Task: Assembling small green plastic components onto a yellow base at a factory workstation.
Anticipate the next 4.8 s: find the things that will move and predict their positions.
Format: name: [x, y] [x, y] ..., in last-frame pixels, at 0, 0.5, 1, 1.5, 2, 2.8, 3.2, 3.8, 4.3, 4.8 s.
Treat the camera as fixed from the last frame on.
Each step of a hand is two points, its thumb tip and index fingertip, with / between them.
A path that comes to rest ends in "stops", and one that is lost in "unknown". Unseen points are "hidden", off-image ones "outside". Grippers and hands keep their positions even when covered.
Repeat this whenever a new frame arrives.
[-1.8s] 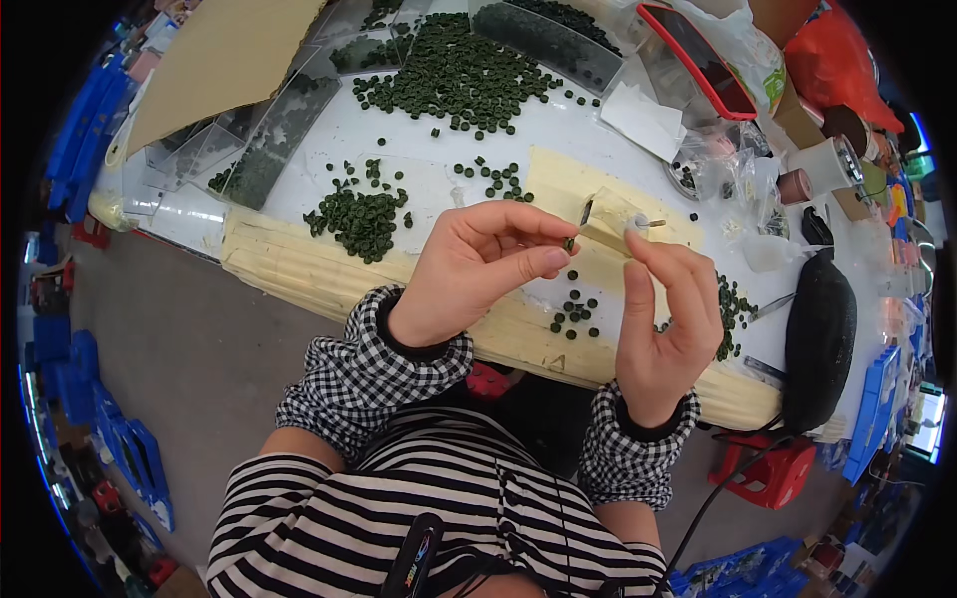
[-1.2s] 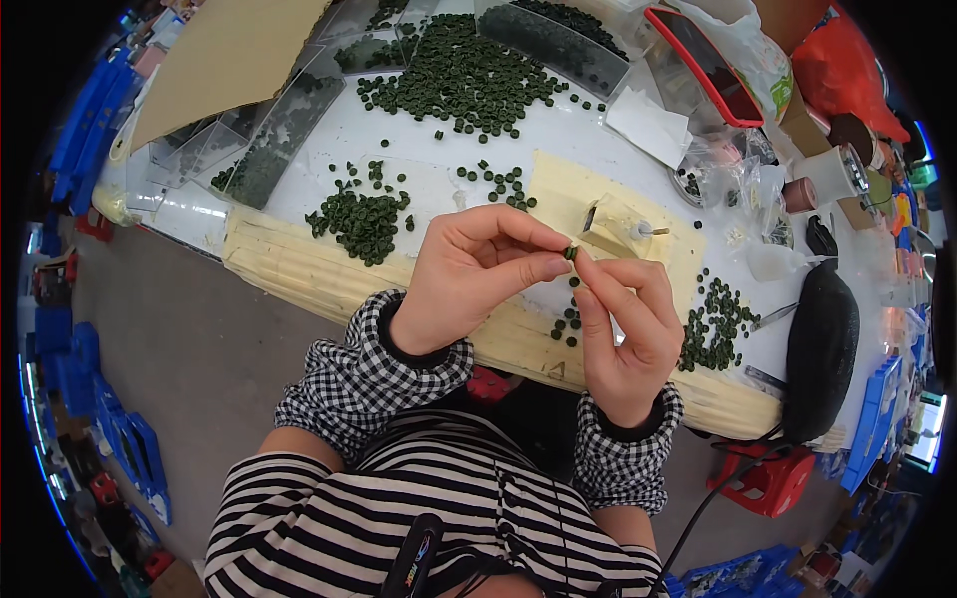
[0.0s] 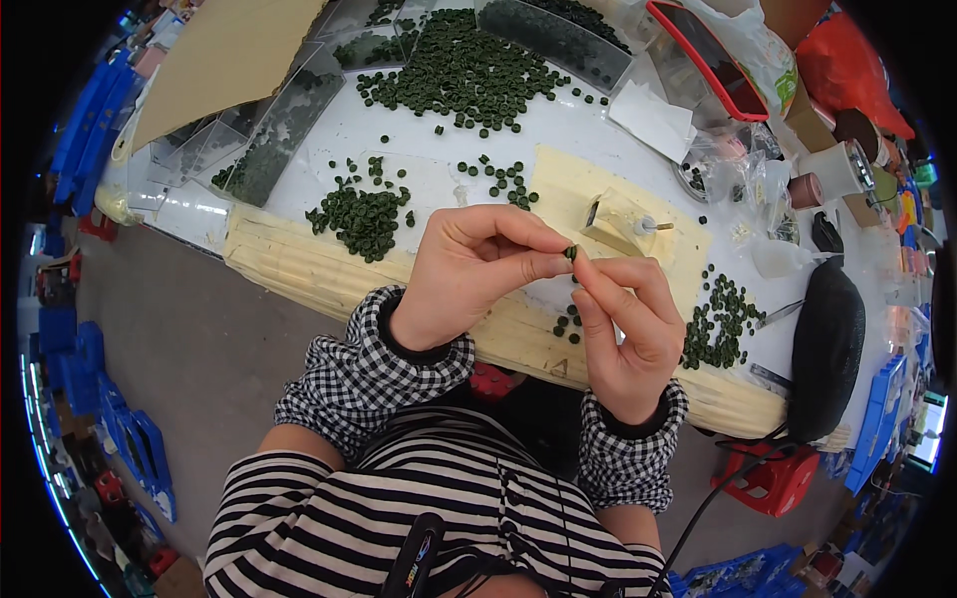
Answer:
small green plastic cap: hidden hidden hidden hidden hidden hidden [580, 268] [571, 256] stops
thin needle applicator: [662, 226] [662, 226] [662, 226] [662, 226] [662, 226] [662, 226] [661, 227] [612, 260] [612, 253] [688, 228]
left hand: [552, 265]/[557, 245] [554, 266]/[560, 245] [553, 264]/[567, 237] [554, 268]/[568, 244] [553, 263]/[566, 242] [566, 277]/[577, 263] [567, 275]/[580, 259] [552, 260]/[569, 241] [552, 263]/[569, 244] [555, 265]/[566, 225]
right hand: [570, 296]/[576, 255] [573, 293]/[578, 252] [574, 293]/[585, 254] [576, 296]/[583, 258] [579, 291]/[586, 252] [668, 262]/[677, 242] [674, 232]/[681, 221] [652, 255]/[649, 246] [641, 250]/[636, 242] [712, 232]/[711, 234]

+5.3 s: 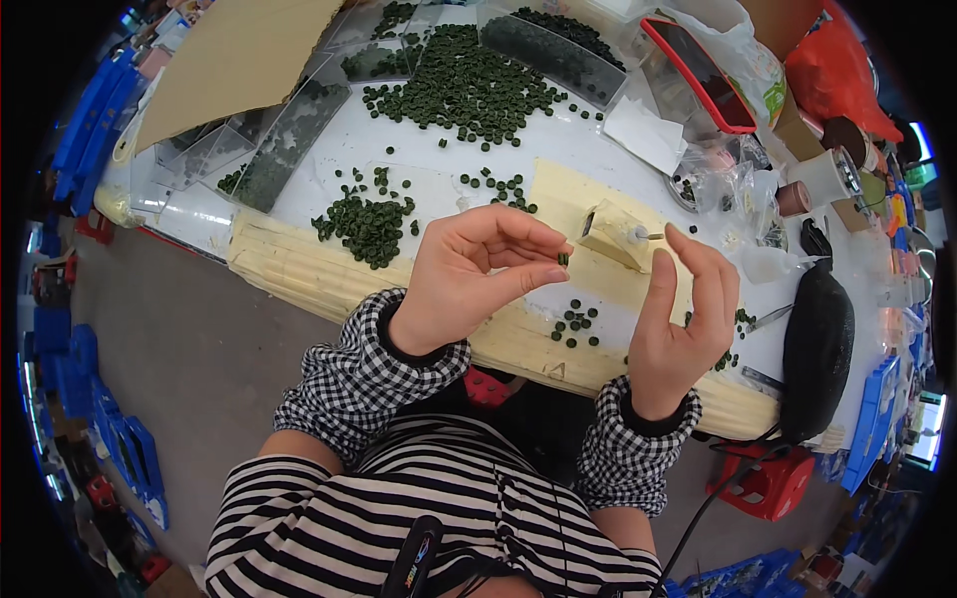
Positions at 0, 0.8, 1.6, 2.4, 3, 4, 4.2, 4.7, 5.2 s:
left hand: [551, 276]/[555, 244] [547, 270]/[562, 245] [545, 271]/[557, 252] [541, 278]/[551, 262] [549, 277]/[561, 254] [544, 277]/[557, 263] stops
right hand: [658, 254]/[675, 230] [567, 303]/[573, 258] [566, 303]/[569, 262] [570, 309]/[565, 273] [570, 305]/[574, 267] stops

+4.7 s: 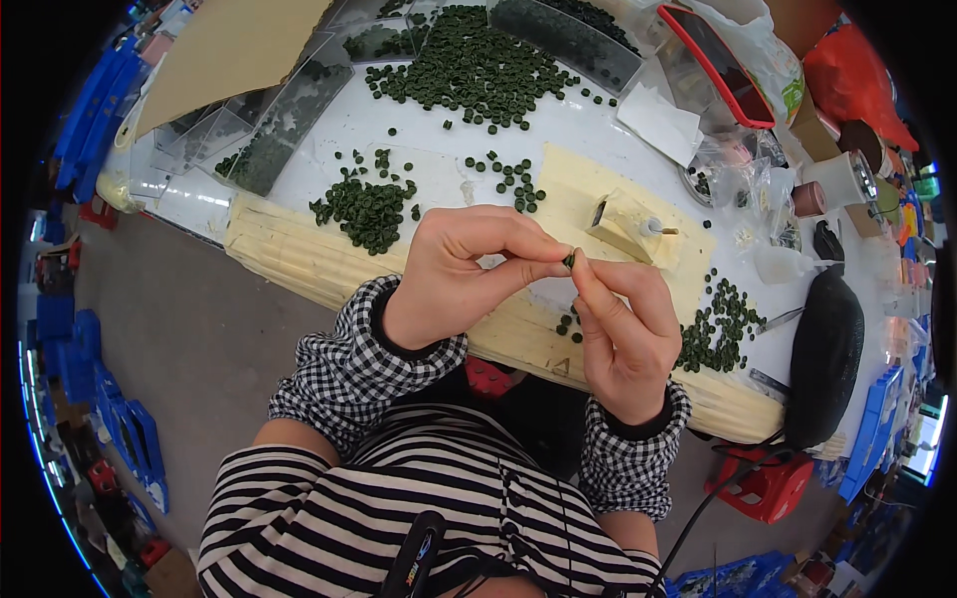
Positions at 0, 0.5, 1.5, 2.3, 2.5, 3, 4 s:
small green plastic cap: [570, 260] [574, 258] [578, 276] [574, 277] [574, 278] [580, 265] [557, 226]
left hand: [544, 269]/[560, 259] [550, 271]/[565, 254] [559, 283]/[572, 258] [554, 281]/[564, 270] [556, 283]/[562, 272] [561, 273]/[588, 247] [543, 243]/[555, 220]
right hand: [577, 300]/[575, 254] [580, 297]/[583, 253] [576, 304]/[591, 260] [576, 294]/[592, 270] [575, 293]/[590, 270] [583, 294]/[594, 267] [635, 292]/[652, 268]

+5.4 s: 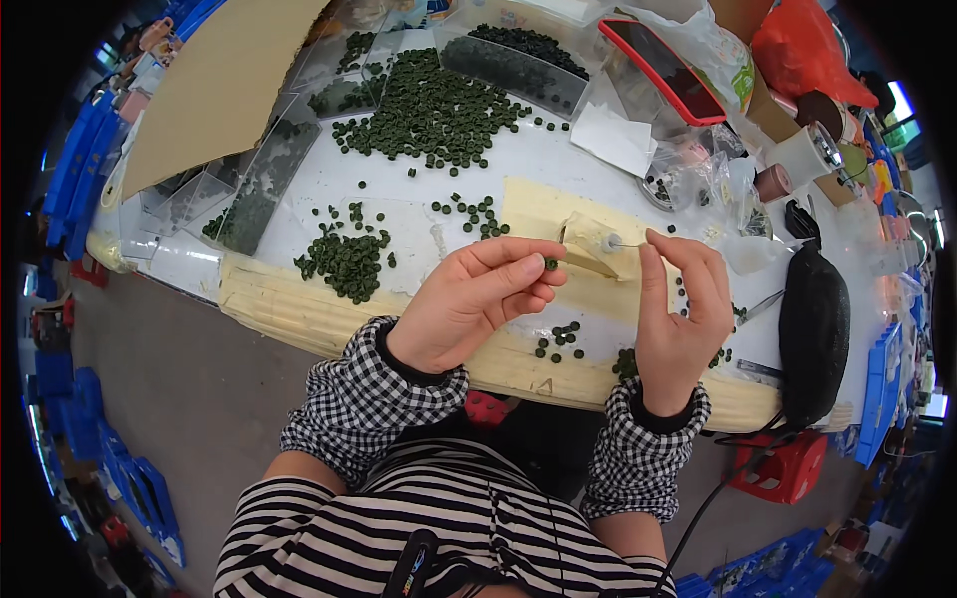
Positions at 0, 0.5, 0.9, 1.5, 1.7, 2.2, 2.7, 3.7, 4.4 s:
thin needle applicator: [634, 245] [592, 269] [590, 267] [631, 238] [619, 235] hidden hidden hidden hidden
left hand: [529, 260]/[558, 248] [530, 272]/[563, 261] [531, 272]/[562, 258] [530, 269]/[544, 237] [528, 269]/[535, 242] [521, 275]/[530, 249] [526, 281]/[537, 255] stops
right hand: [651, 253]/[660, 238] [621, 265]/[614, 254] [615, 264]/[607, 254] [649, 240]/[655, 235] [627, 242]/[637, 228] [558, 291]/[557, 255] [548, 299]/[545, 258] stops

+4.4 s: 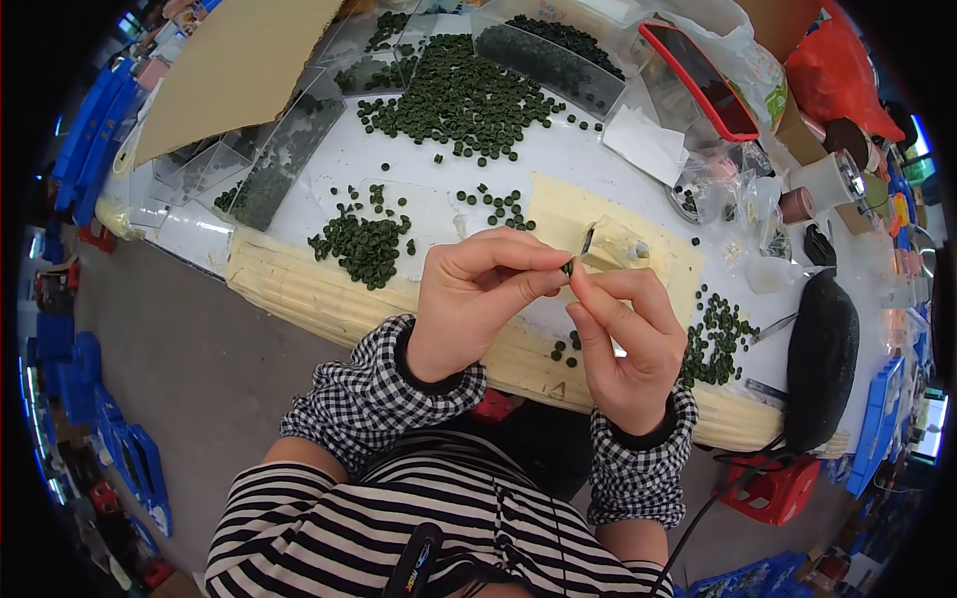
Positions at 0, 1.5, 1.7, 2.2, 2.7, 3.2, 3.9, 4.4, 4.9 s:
small green plastic cap: [568, 268] hidden hidden hidden hidden hidden hidden [498, 88] [547, 206]
left hand: [551, 282]/[565, 257] [450, 31]/[463, 27] [467, 41]/[481, 34] [486, 55]/[502, 50] [507, 66]/[523, 59] [501, 73]/[519, 65] [478, 79]/[505, 70] [452, 95]/[493, 80] [524, 206]/[549, 190]
right hand: [568, 308]/[573, 265] [312, 491]/[312, 464] [325, 466]/[317, 449] [334, 498]/[313, 444] [344, 551]/[319, 530] [342, 527]/[317, 508] [322, 429]/[329, 418] [508, 417]/[522, 407] [673, 331]/[686, 334]

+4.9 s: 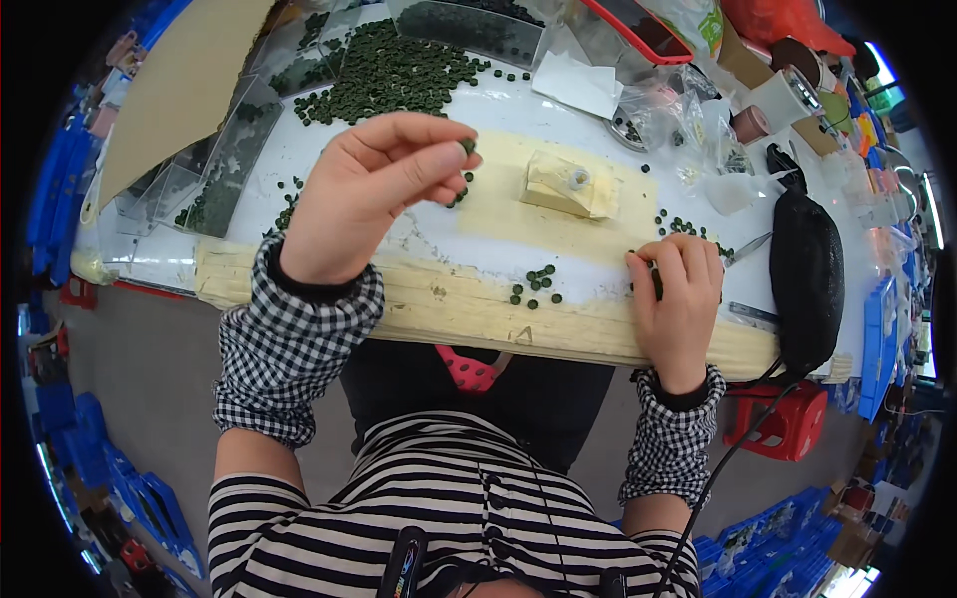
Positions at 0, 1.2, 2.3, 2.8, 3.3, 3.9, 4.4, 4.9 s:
small green plastic cap: [467, 147] [520, 214] [520, 218] [521, 224] [521, 220] [516, 214] [461, 205] [461, 205]
small green plastic cap: [514, 299] [514, 299] [514, 299] [514, 299] [514, 299] [514, 299] [512, 298] [505, 264]
left hand: [441, 150]/[467, 132] [506, 238]/[519, 210] [504, 246]/[516, 218] [502, 248]/[514, 230] [505, 244]/[517, 221] [502, 236]/[512, 211] [504, 315]/[501, 291] [502, 275]/[505, 260]
right hand: [636, 259]/[650, 259] [536, 264]/[531, 216] [536, 267]/[529, 219] [538, 268]/[527, 226] [539, 266]/[531, 224] [551, 248]/[543, 211] [575, 233]/[570, 199] [621, 196]/[625, 169]

